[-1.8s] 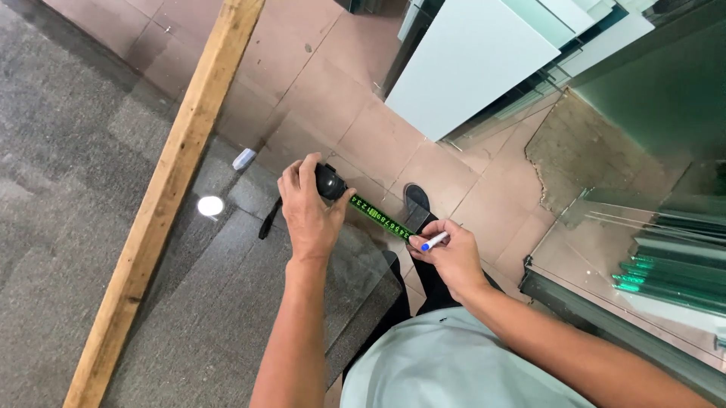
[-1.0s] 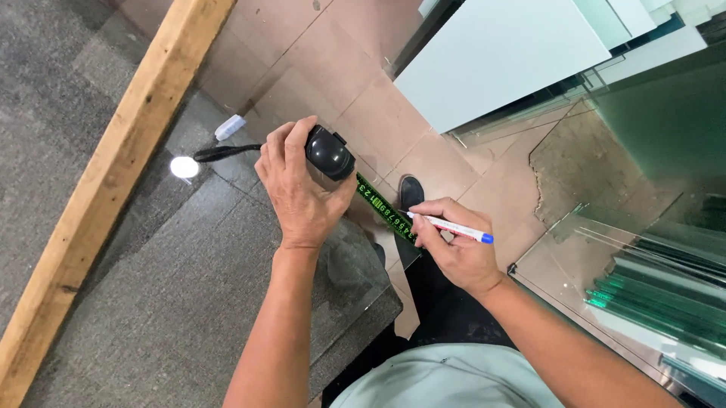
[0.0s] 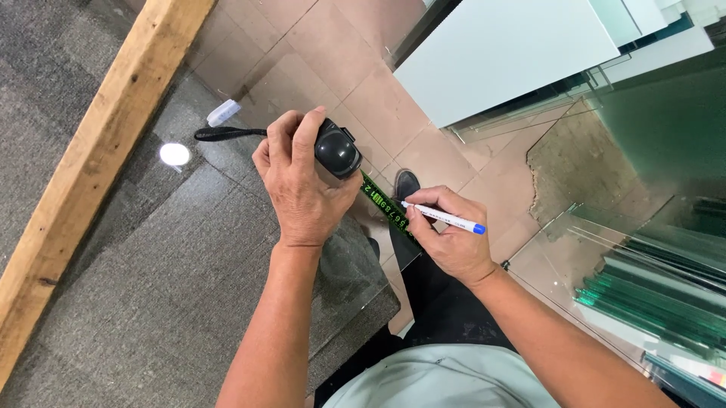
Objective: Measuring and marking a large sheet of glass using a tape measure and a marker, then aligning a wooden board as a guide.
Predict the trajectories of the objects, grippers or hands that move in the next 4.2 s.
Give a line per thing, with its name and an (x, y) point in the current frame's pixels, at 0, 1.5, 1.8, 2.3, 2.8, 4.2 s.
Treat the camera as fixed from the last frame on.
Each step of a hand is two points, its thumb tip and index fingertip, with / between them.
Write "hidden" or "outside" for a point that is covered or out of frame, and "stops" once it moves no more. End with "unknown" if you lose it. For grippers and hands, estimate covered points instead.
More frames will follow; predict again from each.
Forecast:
black tape measure with green blade: (336, 151) outside outside outside outside outside
white marker with blue end: (446, 218) hidden outside outside outside outside
long wooden board: (86, 176) (86, 176) (86, 176) outside outside outside
left hand: (348, 164)/(323, 106) outside outside outside outside outside

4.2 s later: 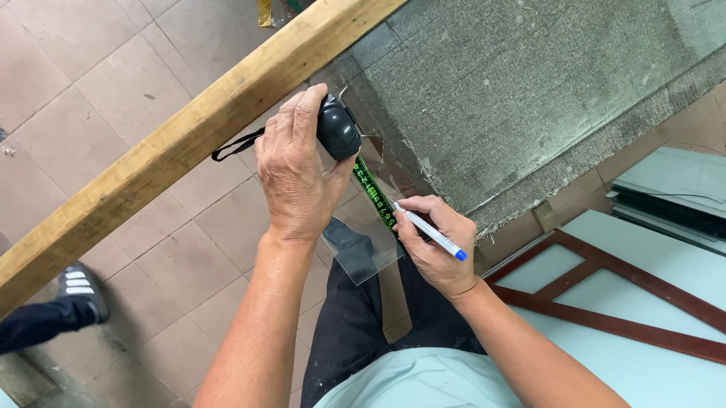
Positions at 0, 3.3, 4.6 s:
black tape measure with green blade: (337, 128) outside outside
white marker with blue end: (432, 232) outside outside
left hand: (351, 158)/(323, 87) outside outside
right hand: (398, 211)/(400, 204) outside outside

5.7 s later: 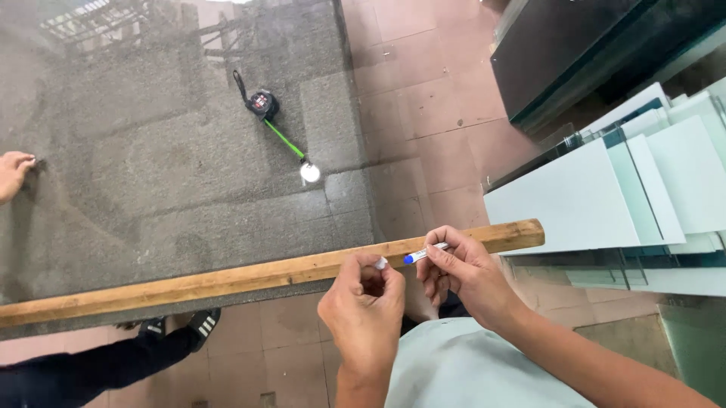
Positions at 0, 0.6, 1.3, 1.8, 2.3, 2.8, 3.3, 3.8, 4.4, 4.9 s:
white marker with blue end: (424, 254) (383, 278) (498, 247) (487, 207) (483, 207) (469, 209) (466, 216) (466, 218) (448, 217) (447, 214)
translucent marker cap: (381, 264) (337, 303) (478, 283) (490, 244) (487, 243) (476, 245) (475, 247) (477, 251) (459, 250) (459, 247)
long wooden board: (267, 275) (267, 275) (267, 275) (318, 234) (320, 240) (330, 240) (301, 243) (282, 243) (319, 241) (323, 240)
left hand: (383, 270)/(380, 264) (333, 308)/(335, 305) (426, 278)/(407, 266) (385, 244)/(339, 251) (393, 234)/(341, 240) (392, 234)/(341, 240) (393, 236)/(344, 241) (394, 228)/(339, 236) (392, 236)/(340, 241) (391, 235)/(340, 240)
right hand: (428, 247)/(426, 257) (375, 285)/(376, 286) (460, 267)/(489, 261) (482, 240)/(475, 212) (479, 242)/(470, 212) (467, 243)/(455, 215) (463, 248)/(448, 219) (467, 253)/(452, 226) (454, 246)/(431, 222) (454, 244)/(433, 222)

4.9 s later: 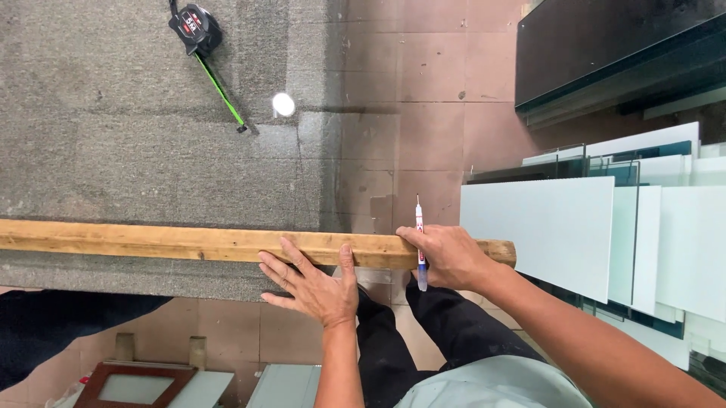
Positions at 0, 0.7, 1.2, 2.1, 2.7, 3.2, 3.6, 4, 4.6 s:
white marker with blue end: (420, 235) (419, 236) (424, 228) (451, 217) (413, 214) (419, 216) (586, 204) (596, 227) (610, 259)
translucent marker cap: (422, 278) (421, 277) (420, 262) (449, 237) (410, 215) (420, 219) (591, 212) (602, 235) (617, 268)
long wooden board: (255, 246) (239, 247) (225, 244) (214, 245) (216, 240) (221, 243) (220, 240) (208, 239) (213, 238)
left hand: (346, 245)/(282, 240) (370, 247)/(284, 241) (371, 247)/(285, 240) (371, 248)/(289, 240) (380, 244)/(362, 282) (374, 235)/(364, 256) (368, 238)/(360, 255) (372, 239)/(359, 253) (356, 234)/(352, 245)
right hand: (418, 272)/(400, 239) (415, 273)/(400, 238) (401, 264)/(400, 228) (424, 235)/(428, 217) (395, 246)/(392, 232) (399, 241)/(397, 227) (548, 203)/(544, 206) (549, 221)/(543, 230) (586, 241)/(567, 255)

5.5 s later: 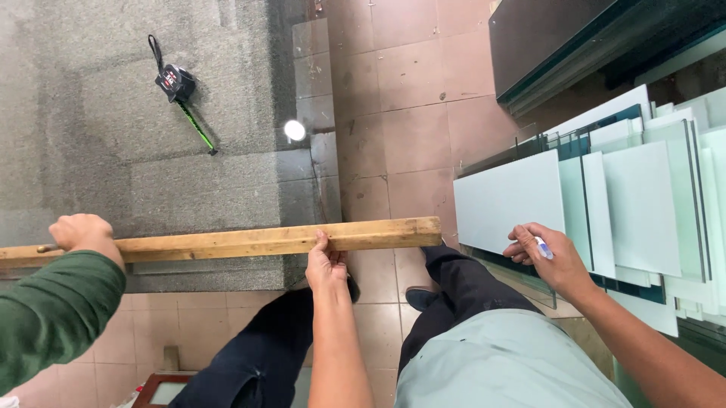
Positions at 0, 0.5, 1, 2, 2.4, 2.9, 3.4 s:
white marker with blue end: (540, 243) (545, 244) (535, 242) (422, 142) (376, 197) (350, 200) (354, 201)
translucent marker cap: (546, 252) (550, 252) (539, 252) (434, 181) (367, 195) (347, 199) (350, 201)
long wooden board: (227, 244) (238, 244) (224, 244) (210, 172) stops
long clear glass strip: hidden hidden hidden (196, 263) (192, 267) (165, 278) (196, 273)
left hand: (321, 227)/(322, 241) (319, 228)/(321, 240) (314, 219)/(313, 216) (90, 334)/(91, 339) (293, 242)/(321, 250) stops
right hand: (516, 224)/(507, 240) (522, 226)/(512, 241) (510, 225)/(504, 237) (392, 160)/(401, 152) (355, 201)/(372, 215) (341, 220)/(359, 224) (341, 220)/(361, 223)

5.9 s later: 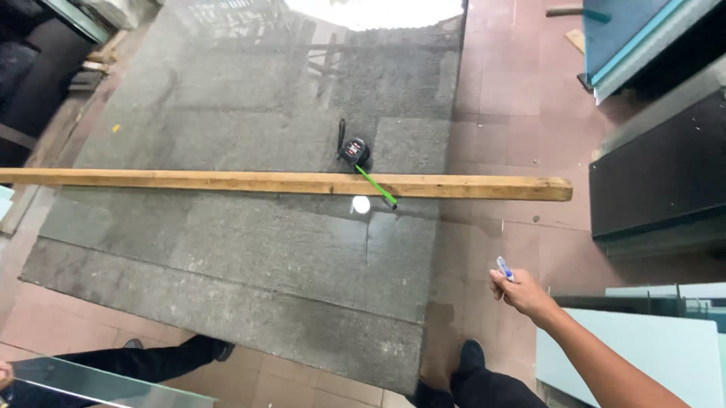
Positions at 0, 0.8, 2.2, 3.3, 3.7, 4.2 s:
black tape measure with green blade: (354, 152) (353, 143) (478, 244) (480, 250) (481, 249) (331, 246)
white marker with blue end: (507, 273) hidden (499, 361) (496, 345) (522, 407) outside
translucent marker cap: (503, 265) hidden (521, 401) (514, 382) outside hidden
left hand: (261, 364)/(239, 375) (368, 153)/(351, 134) (484, 270)/(486, 220) (483, 266)/(493, 228) (481, 266)/(491, 228) (341, 268)/(326, 225)
right hand: (494, 269)/(499, 291) (514, 267)/(504, 264) (485, 337)/(484, 333) (481, 318)/(486, 318) (511, 374)/(515, 374) outside

